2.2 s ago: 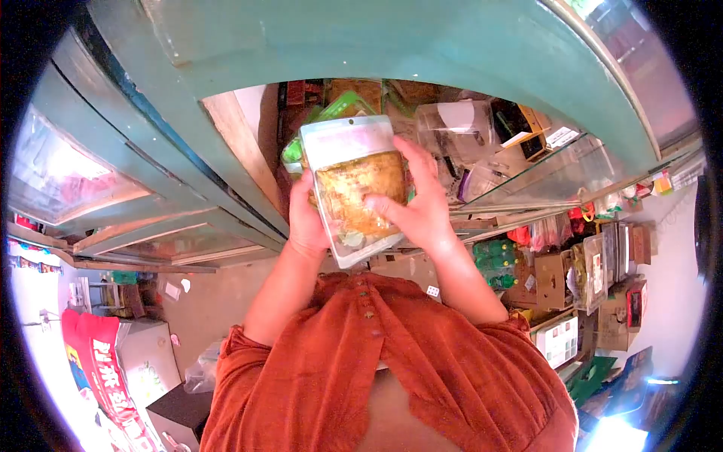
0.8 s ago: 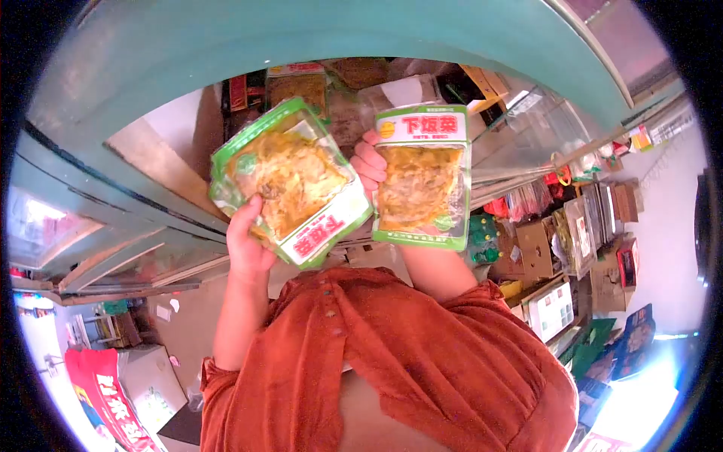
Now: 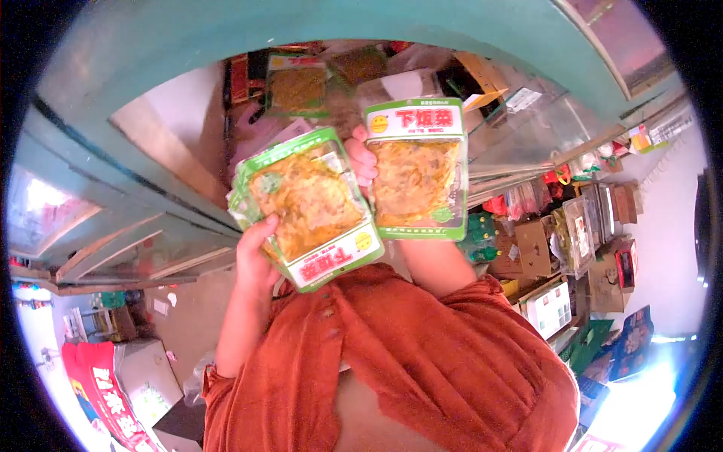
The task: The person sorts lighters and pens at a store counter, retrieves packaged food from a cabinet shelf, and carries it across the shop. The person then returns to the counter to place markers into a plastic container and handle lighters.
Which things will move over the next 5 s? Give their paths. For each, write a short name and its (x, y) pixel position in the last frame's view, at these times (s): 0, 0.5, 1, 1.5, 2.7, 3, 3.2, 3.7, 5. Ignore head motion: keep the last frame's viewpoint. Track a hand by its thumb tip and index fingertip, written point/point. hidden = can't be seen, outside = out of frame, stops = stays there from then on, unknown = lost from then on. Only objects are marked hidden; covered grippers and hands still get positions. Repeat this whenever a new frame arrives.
stack of green-edged food packets: (307, 209) (286, 219) (313, 210) (315, 206) (303, 249) (304, 248) (305, 248) (301, 250) (394, 293)
pair of pickled vegetable packets: (416, 169) (334, 214) (372, 199) (399, 209) (308, 244) (307, 244) (308, 245) (304, 246) hidden
green-edged pickled vegetable packet: (297, 86) (297, 86) (297, 86) (297, 86) (291, 89) (318, 78) hidden hidden hidden
green-edged pickled vegetable packet: (359, 66) (359, 66) (359, 66) (359, 66) (359, 66) hidden hidden hidden (427, 323)
left hand: (272, 219)/(286, 194) (292, 208)/(308, 199) (318, 198)/(323, 184) (296, 190)/(311, 177) (275, 254)/(297, 232) (273, 254)/(298, 230) (274, 254)/(298, 232) (274, 254)/(298, 237) (383, 299)/(395, 303)
right hand: (392, 128)/(366, 136) (345, 156)/(345, 153) (360, 153)/(327, 161) (374, 157)/(344, 163) (290, 100)/(320, 47) (326, 40)/(358, 5) (364, 20)/outside (354, 63)/(374, 42) (455, 300)/(449, 286)

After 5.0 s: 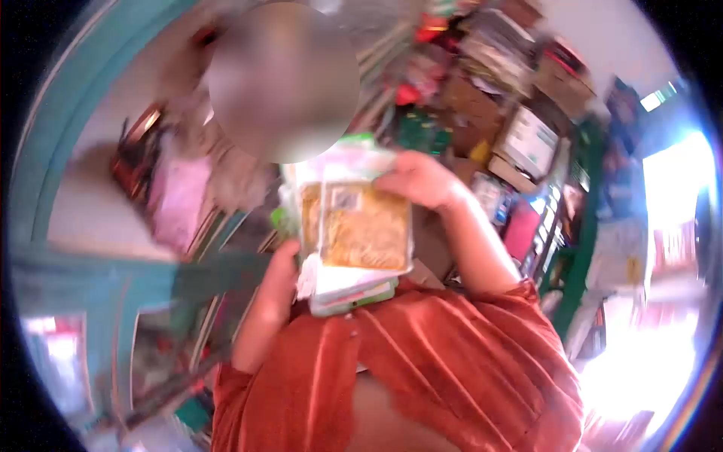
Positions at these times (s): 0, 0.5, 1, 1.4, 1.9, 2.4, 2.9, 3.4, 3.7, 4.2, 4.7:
stack of green-edged food packets: (316, 226) (434, 227) (466, 230) (475, 247) (472, 265) (498, 296) (430, 335) (344, 446) outside outside outside
green-edged pickled vegetable packet: hidden hidden hidden (584, 304) (568, 294) (544, 315) (464, 348) outside outside outside outside
green-edged pickled vegetable packet: (364, 229) (470, 266) (507, 284) (547, 315) hidden hidden hidden hidden hidden hidden hidden
left hand: (306, 239)/(329, 234) (423, 211)/(432, 215) (471, 215)/(470, 223) (481, 224)/(481, 235) (496, 229)/(502, 236) (513, 279)/(510, 282) (455, 320)/(452, 323) (367, 445)/(366, 441) outside outside outside
right hand: (376, 190)/(363, 183) (492, 245)/(491, 226) (502, 309)/(498, 289) (528, 343)/(538, 314) (501, 308)/(524, 286) (490, 297)/(528, 273) (450, 309)/(466, 319) outside outside outside outside

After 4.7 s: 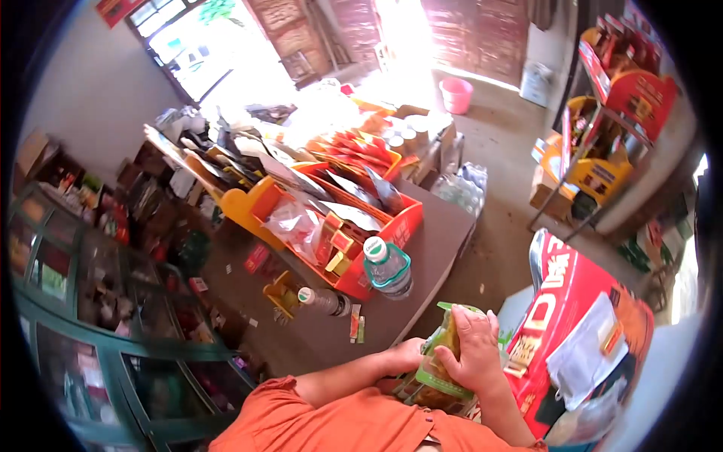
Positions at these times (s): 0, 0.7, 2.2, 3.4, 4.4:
stack of green-edged food packets: (443, 367) (476, 243) (511, 151) (364, 382) (329, 439)
green-edged pickled vegetable packet: (450, 350) (468, 228) (511, 148) (501, 246) (371, 369)
green-edged pickled vegetable packet: hidden hidden (504, 130) (377, 375) (333, 430)
left hand: (442, 364)/(444, 362) (462, 251)/(464, 250) (497, 165)/(486, 158) (358, 419)/(341, 398) outside
right hand: (440, 350)/(458, 310) (448, 231)/(439, 197) (508, 176)/(482, 150) (486, 255)/(476, 258) (351, 353)/(350, 362)

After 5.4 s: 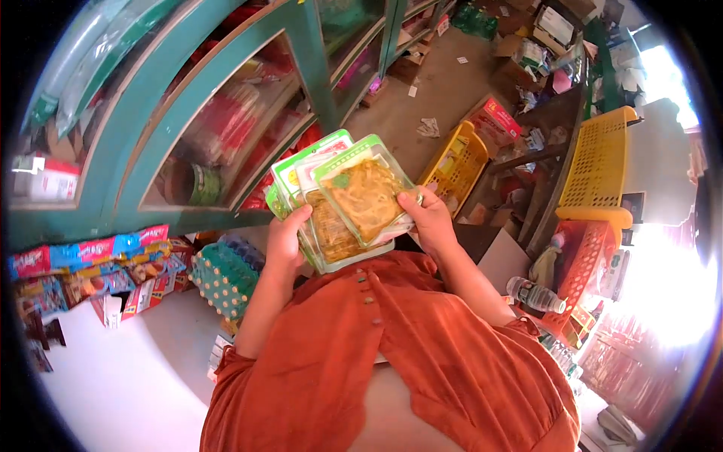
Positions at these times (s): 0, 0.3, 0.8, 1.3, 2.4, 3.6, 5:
stack of green-edged food packets: (330, 209) (368, 147) (450, 59) (491, 33) outside outside outside
green-edged pickled vegetable packet: (366, 192) (481, 60) (459, 69) (495, 40) outside outside hidden
green-edged pickled vegetable packet: (337, 232) (377, 155) hidden hidden hidden hidden hidden
left hand: (307, 208)/(309, 197) (342, 138)/(349, 133) (433, 47)/(439, 54) (473, 21)/(476, 24) outside outside outside
right hand: (402, 196)/(399, 197) (485, 101)/(492, 103) (511, 72)/(506, 79) (527, 45)/(528, 49) outside outside outside

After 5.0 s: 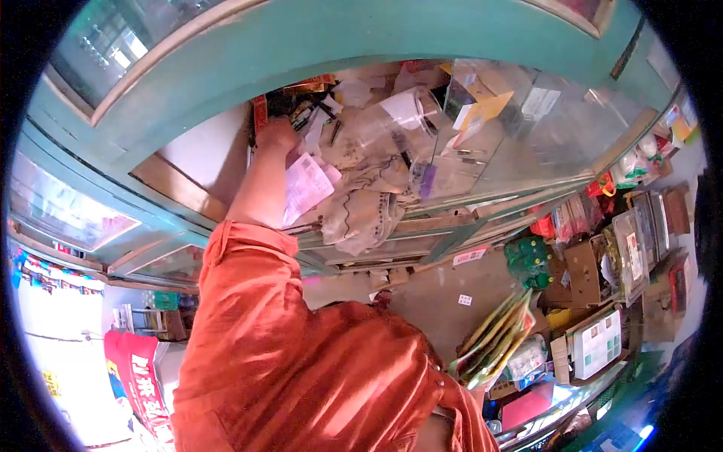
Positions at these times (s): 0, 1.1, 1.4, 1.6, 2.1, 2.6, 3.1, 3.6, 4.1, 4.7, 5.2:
stack of green-edged food packets: (495, 339) (494, 332) (502, 327) (501, 328) (497, 322) (494, 330) (492, 330) (493, 321) (493, 313) (499, 321) (498, 325)
green and white markers: hidden hidden hidden hidden hidden (337, 93) (328, 81) (286, 96) (237, 119) (266, 122) (263, 116)
small red and gold box: (311, 84) (318, 86) (315, 86) (317, 85) (337, 79) hidden hidden hidden hidden hidden hidden
left hand: (296, 127)/(286, 116) (304, 77)/(294, 57) (298, 83)/(289, 65) (297, 83)/(289, 64) (320, 67)/(312, 54) (360, 59)/(352, 60) (330, 88)/(322, 76) (292, 87)/(281, 69) (263, 125)/(249, 129) (272, 130)/(261, 132) (280, 128)/(263, 133)
right hand: (502, 345)/(490, 328) (499, 349)/(494, 332) (513, 346)/(506, 326) (513, 344)/(504, 323) (509, 341)/(501, 320) (506, 351)/(500, 331) (505, 351)/(499, 330) (509, 338)/(500, 318) (517, 327)/(500, 308) (518, 337)/(504, 316) (518, 340)/(502, 320)

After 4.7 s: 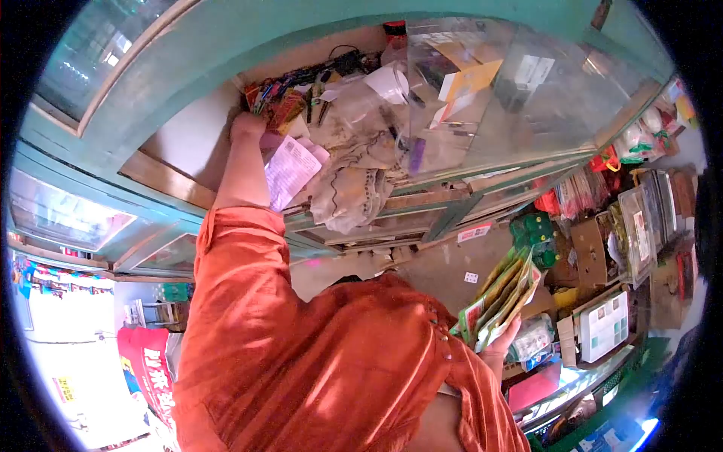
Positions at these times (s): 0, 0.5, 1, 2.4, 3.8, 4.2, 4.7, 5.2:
stack of green-edged food packets: (499, 299) (498, 304) (494, 299) (496, 302) (242, 305) (229, 310) (287, 328) (420, 305)
green and white markers: (255, 108) (253, 103) (244, 98) (237, 139) outside outside (221, 336) (259, 127)
small red and gold box: hidden hidden (267, 90) (261, 136) outside outside hidden hidden
left hand: (262, 116)/(251, 119) (271, 113)/(255, 120) (275, 105)/(250, 91) (277, 148)/(276, 123) outside outside (224, 333)/(231, 330) (268, 138)/(264, 137)
right hand: (519, 317)/(504, 295) (518, 320)/(503, 299) (515, 315)/(500, 295) (517, 314)/(500, 291) (242, 302)/(244, 300) (229, 300)/(229, 309) (297, 314)/(292, 322) (447, 310)/(425, 298)

